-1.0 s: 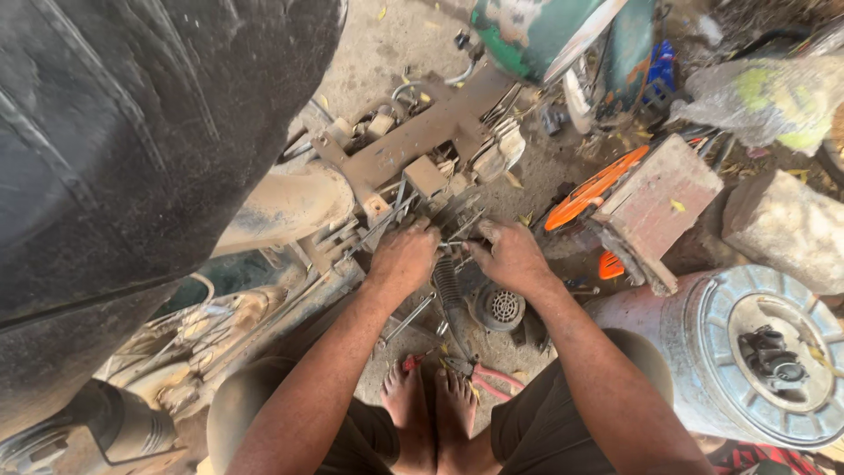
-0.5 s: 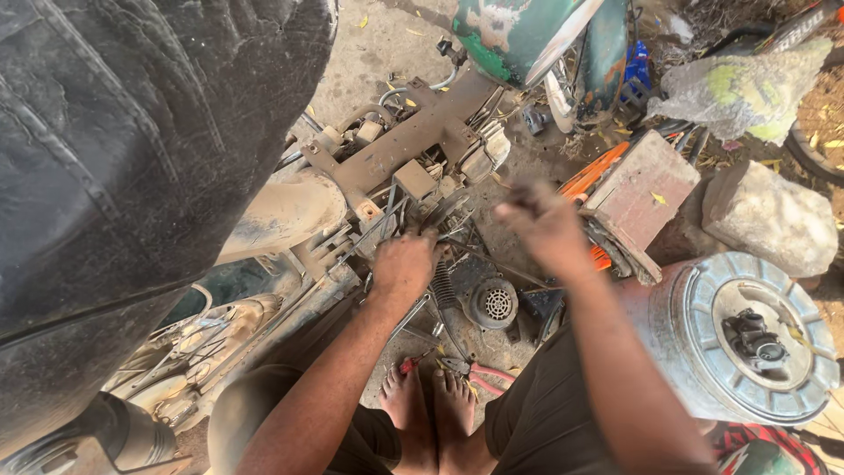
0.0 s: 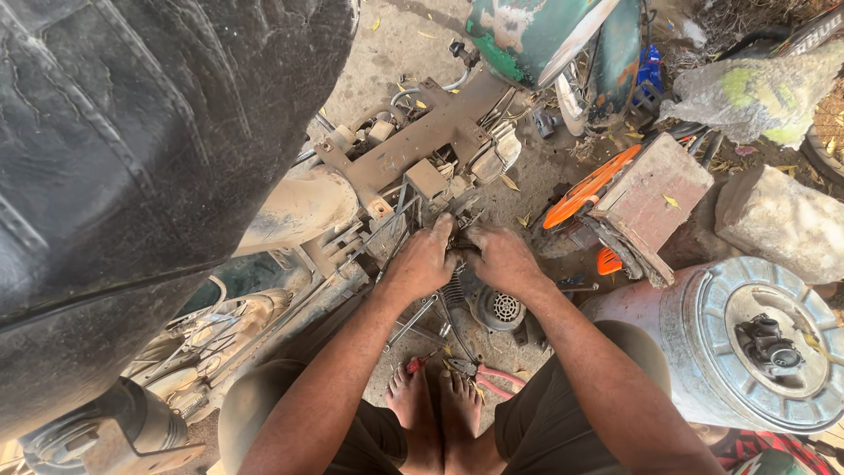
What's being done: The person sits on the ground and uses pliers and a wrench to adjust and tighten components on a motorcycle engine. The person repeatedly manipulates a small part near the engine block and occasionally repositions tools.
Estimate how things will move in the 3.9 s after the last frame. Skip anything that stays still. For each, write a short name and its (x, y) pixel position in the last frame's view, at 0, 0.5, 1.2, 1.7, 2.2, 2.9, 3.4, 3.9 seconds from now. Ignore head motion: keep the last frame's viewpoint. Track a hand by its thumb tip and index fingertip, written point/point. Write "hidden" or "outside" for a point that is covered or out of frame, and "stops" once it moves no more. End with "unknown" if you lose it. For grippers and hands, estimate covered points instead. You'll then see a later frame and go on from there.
left hand: (451, 254)/(446, 219) (464, 251)/(456, 215) (453, 246)/(441, 227) (460, 256)/(454, 236) (464, 259)/(451, 230) (456, 264)/(446, 231) (448, 265)/(448, 233) (446, 265)/(442, 227)
right hand: (468, 259)/(469, 239) (471, 252)/(462, 234) (464, 250)/(460, 235) (470, 260)/(471, 244) (477, 257)/(475, 247) (473, 270)/(474, 257) (462, 272)/(461, 256) (462, 268)/(471, 256)

